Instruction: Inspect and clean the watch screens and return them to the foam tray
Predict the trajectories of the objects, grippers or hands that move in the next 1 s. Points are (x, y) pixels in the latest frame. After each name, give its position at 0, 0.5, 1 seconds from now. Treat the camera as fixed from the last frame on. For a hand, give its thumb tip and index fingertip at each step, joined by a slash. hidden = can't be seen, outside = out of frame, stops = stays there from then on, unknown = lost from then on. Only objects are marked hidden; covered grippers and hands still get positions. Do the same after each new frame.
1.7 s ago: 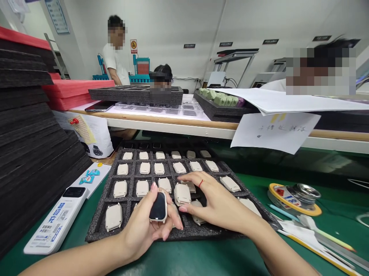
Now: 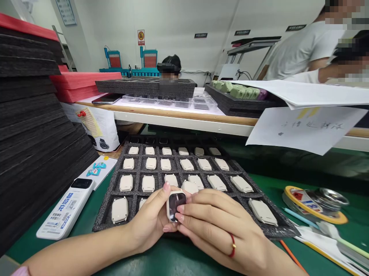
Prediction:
beige smartwatch body with black screen: (176, 207) (178, 210) (192, 190)
left hand: (174, 181)/(189, 200) (171, 178)/(184, 199) (170, 177)/(168, 197)
right hand: (187, 227)/(177, 219) (179, 227)/(179, 193) (195, 194)/(191, 179)

